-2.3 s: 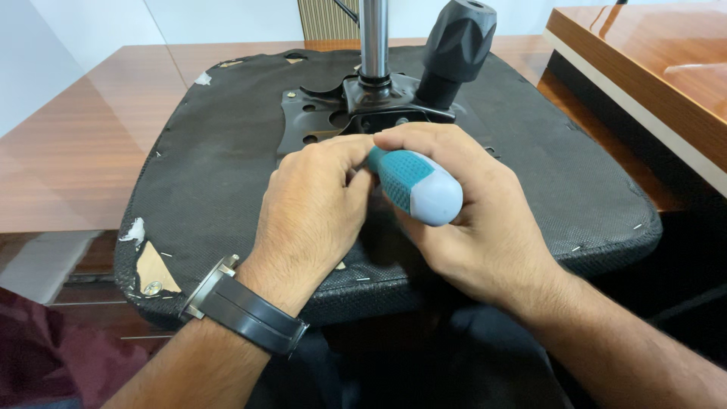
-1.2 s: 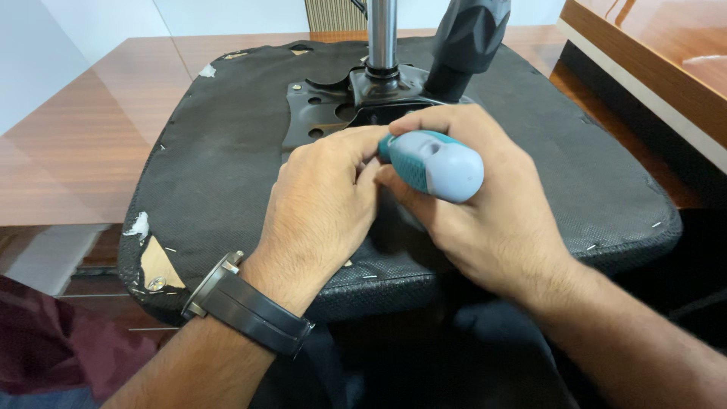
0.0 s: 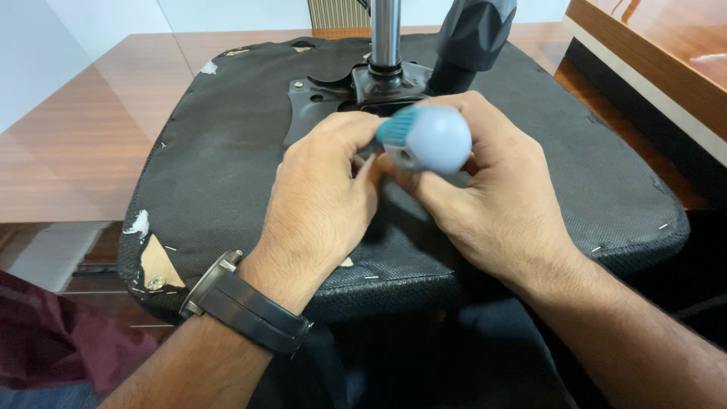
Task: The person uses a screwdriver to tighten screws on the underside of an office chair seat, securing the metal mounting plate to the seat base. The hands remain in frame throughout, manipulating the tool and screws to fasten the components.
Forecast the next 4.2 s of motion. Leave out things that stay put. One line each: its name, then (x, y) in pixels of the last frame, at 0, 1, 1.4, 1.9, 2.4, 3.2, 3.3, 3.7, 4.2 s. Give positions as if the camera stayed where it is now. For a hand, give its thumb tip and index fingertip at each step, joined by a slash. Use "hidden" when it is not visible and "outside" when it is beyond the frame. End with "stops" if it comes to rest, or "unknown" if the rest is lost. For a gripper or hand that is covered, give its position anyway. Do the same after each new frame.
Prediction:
teal and grey screwdriver: (418, 137) (412, 150) (404, 155) (413, 158) (419, 158) (411, 173) (415, 167) (423, 154) (414, 148)
left hand: (384, 156)/(396, 131) (389, 157)/(401, 133) (393, 160)/(404, 140) (386, 167)/(401, 134) (376, 162)/(399, 125) (383, 168)/(381, 157) (384, 166)/(390, 145) stops
right hand: (394, 162)/(413, 118) (393, 170)/(412, 124) (396, 173)/(402, 122) (385, 176)/(407, 131) (381, 174)/(408, 126) (395, 194)/(383, 131) (387, 187)/(394, 125) (393, 186)/(393, 128) (398, 174)/(395, 123)

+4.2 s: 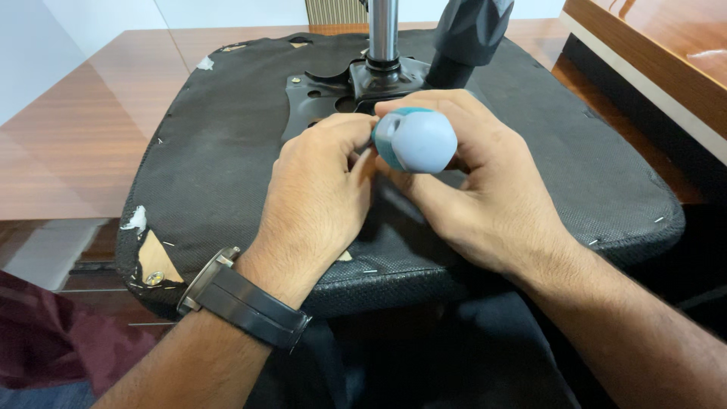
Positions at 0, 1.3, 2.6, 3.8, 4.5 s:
teal and grey screwdriver: (410, 140) (439, 166) (413, 144) (435, 125) (445, 141)
left hand: (377, 153)/(388, 136) (385, 153)/(409, 120) (378, 168)/(402, 145) (384, 149)/(371, 109) (417, 145)/(420, 104)
right hand: (394, 166)/(392, 114) (379, 173)/(421, 129) (369, 156)/(393, 111) (383, 138)/(402, 107) (406, 140)/(417, 108)

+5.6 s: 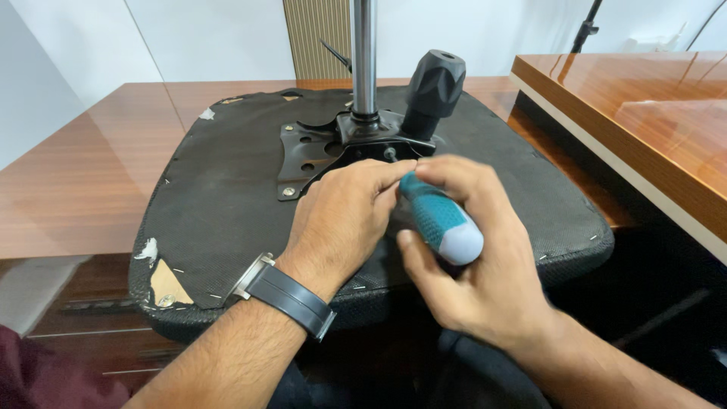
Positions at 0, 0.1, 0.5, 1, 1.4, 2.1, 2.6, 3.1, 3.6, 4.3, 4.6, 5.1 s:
teal and grey screwdriver: (435, 214) (437, 221) (435, 195) (432, 218) (446, 225) (433, 233) (442, 217) (450, 216) (449, 222) (446, 225) (453, 226) (437, 231)
left hand: (398, 188)/(415, 164) (403, 185)/(416, 163) (412, 179)/(414, 171) (409, 177)/(412, 196) (415, 177)/(420, 205) (418, 171)/(425, 205) (428, 153)/(416, 225) (425, 160)/(413, 224) (414, 148)/(414, 222) (423, 156)/(409, 228) (415, 165)/(422, 216) (420, 162)/(416, 230)
right hand: (399, 233)/(428, 175) (406, 245)/(433, 186) (392, 194)/(455, 197) (398, 234)/(443, 230) (421, 237)/(453, 231) (431, 200)/(400, 236) (427, 167)/(411, 198) (440, 176)/(418, 204) (441, 188)/(413, 211) (426, 164)/(408, 200) (435, 176)/(412, 213) (432, 184)/(406, 222)

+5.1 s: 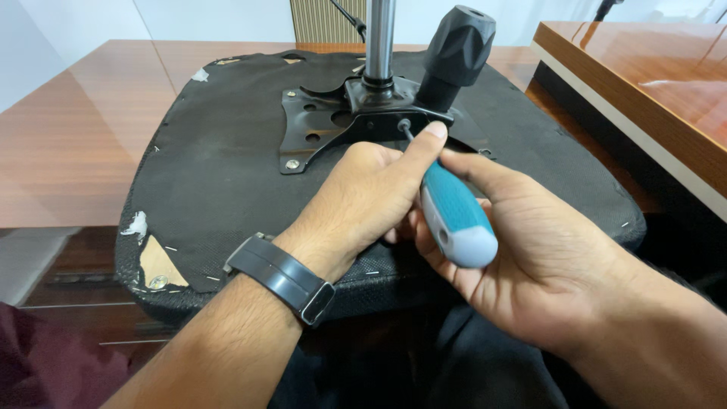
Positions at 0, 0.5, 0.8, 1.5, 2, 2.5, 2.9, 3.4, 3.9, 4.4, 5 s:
teal and grey screwdriver: (451, 208) (458, 214) (458, 204) (454, 220) (443, 218) (450, 216) (439, 219) (449, 217) (443, 213) (452, 213) (443, 216)
left hand: (434, 128)/(426, 207) (439, 144)/(430, 205) (441, 129)/(432, 206) (432, 134)/(423, 207) (435, 128)/(426, 211) (434, 128)/(428, 210) (430, 128)/(419, 209) (433, 130)/(418, 208) (435, 128)/(431, 205) (433, 131)/(431, 206) (426, 127)/(419, 211)
right hand: (447, 154)/(414, 198) (453, 172)/(416, 210) (446, 133)/(417, 177) (449, 156)/(418, 208) (447, 172)/(420, 206) (444, 162)/(420, 201) (434, 159)/(418, 195) (434, 151)/(406, 193) (440, 151)/(413, 202) (443, 160)/(423, 210) (446, 169)/(411, 206)

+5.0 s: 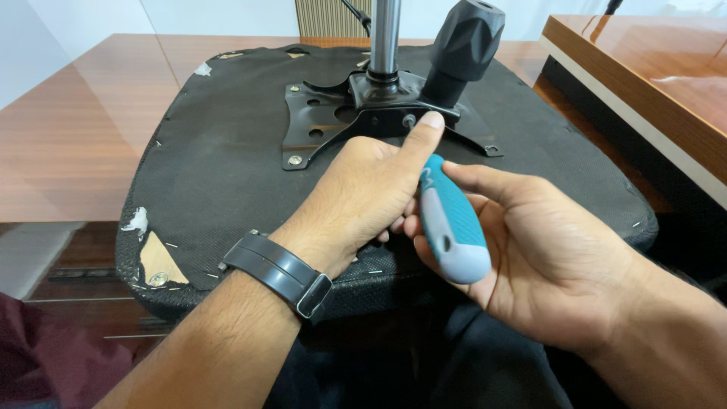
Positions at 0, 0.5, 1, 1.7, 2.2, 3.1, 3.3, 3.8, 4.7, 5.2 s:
left hand: (433, 121)/(424, 208) (435, 122)/(427, 202) (433, 131)/(428, 197) (436, 121)/(421, 206) (434, 117)/(417, 203) (438, 122)/(428, 194) (438, 125)/(425, 197) (433, 127)/(425, 202) (425, 119)/(418, 197) (423, 113)/(426, 196)
right hand: (452, 165)/(415, 202) (447, 157)/(414, 198) (444, 153)/(413, 196) (446, 155)/(414, 199) (441, 145)/(414, 197) (443, 144)/(415, 188) (441, 145)/(414, 187) (444, 147)/(413, 194) (442, 152)/(414, 201) (434, 148)/(400, 189)

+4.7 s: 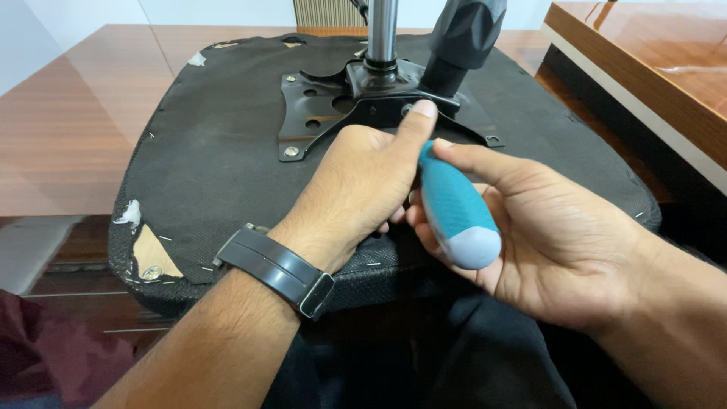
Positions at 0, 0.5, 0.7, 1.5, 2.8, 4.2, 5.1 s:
teal and grey screwdriver: (453, 203) (446, 206) (453, 203) (444, 202) (440, 207) (433, 217) (451, 201)
right hand: (443, 140)/(414, 192) (434, 137)/(400, 180) (450, 148)/(409, 195) (439, 143)/(418, 191) (437, 140)/(417, 201) (430, 157)/(414, 201) (445, 145)/(409, 190)

